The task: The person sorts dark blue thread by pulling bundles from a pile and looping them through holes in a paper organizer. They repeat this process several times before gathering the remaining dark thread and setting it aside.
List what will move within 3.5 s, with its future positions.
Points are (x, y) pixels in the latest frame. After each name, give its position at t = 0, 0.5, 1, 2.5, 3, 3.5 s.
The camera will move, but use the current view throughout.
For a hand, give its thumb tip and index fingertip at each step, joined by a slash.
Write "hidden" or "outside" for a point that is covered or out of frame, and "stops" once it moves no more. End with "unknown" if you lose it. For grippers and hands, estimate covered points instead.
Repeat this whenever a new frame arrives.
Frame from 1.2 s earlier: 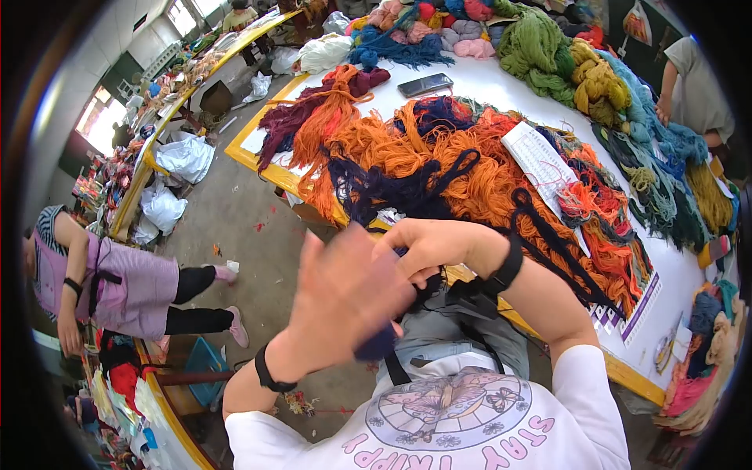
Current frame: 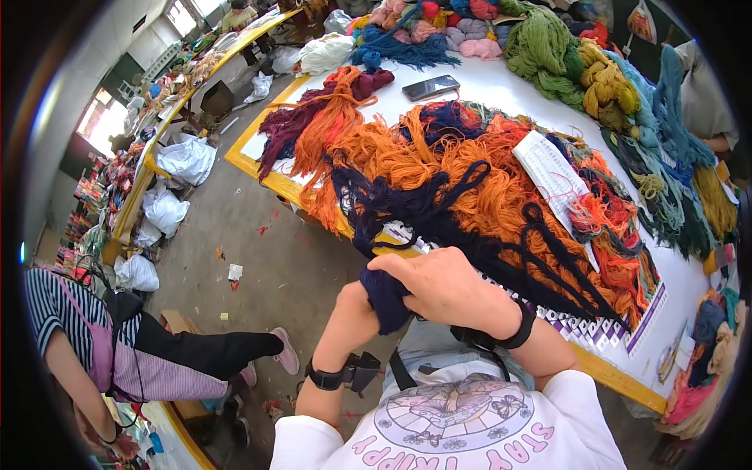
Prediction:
small folded dark blue yarn bundle: (385, 296) (366, 250) (341, 252) (347, 114) stops
long loose dark blue yarn skein: (452, 233) (452, 233) (452, 233) (452, 233) (503, 248) (501, 251)
left hand: (401, 303)/(398, 282) (377, 268)/(367, 261) (299, 258)/(301, 240) (433, 287)/(440, 268) (445, 216)/(442, 200) (436, 210)/(419, 181)
right hand: (407, 292)/(382, 264) (392, 255)/(387, 230) (402, 271)/(392, 240) (484, 201)/(498, 169) (525, 343)/(531, 335) (639, 229)/(656, 218)

